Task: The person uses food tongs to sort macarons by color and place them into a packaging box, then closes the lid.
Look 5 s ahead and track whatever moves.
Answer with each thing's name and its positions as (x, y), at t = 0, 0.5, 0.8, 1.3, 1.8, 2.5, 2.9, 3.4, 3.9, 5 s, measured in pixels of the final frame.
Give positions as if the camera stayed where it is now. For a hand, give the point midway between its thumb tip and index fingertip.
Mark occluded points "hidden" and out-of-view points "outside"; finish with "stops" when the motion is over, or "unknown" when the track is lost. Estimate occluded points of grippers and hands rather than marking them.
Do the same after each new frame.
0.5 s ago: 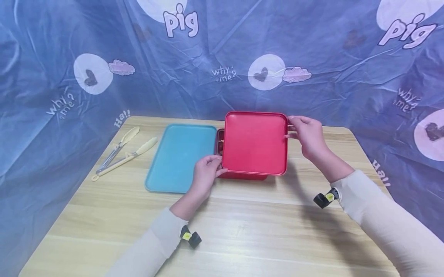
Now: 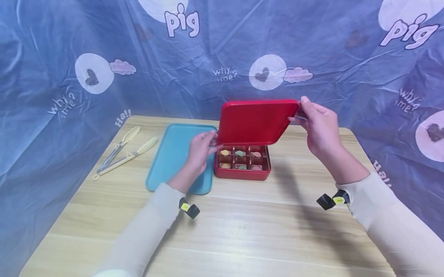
red square tin lid: (255, 122) (249, 141) (244, 144) (243, 145) (243, 147) stops
left hand: (221, 134) (220, 124) (221, 121) (224, 123) (224, 124) (225, 127) (225, 127) (225, 127) (226, 126) (249, 151)
right hand: (302, 99) (291, 138) (279, 152) (274, 156) (274, 156) (274, 157) (274, 157) (275, 157) (275, 157) (257, 149)

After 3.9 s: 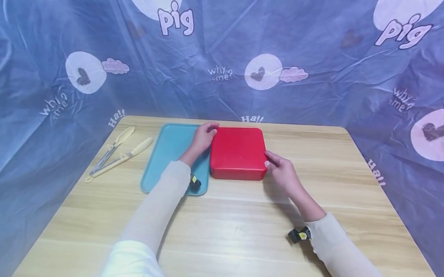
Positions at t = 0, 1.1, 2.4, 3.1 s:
left hand: (222, 126) (245, 151) (240, 136) (240, 136)
right hand: (270, 157) (252, 149) (253, 134) (253, 135)

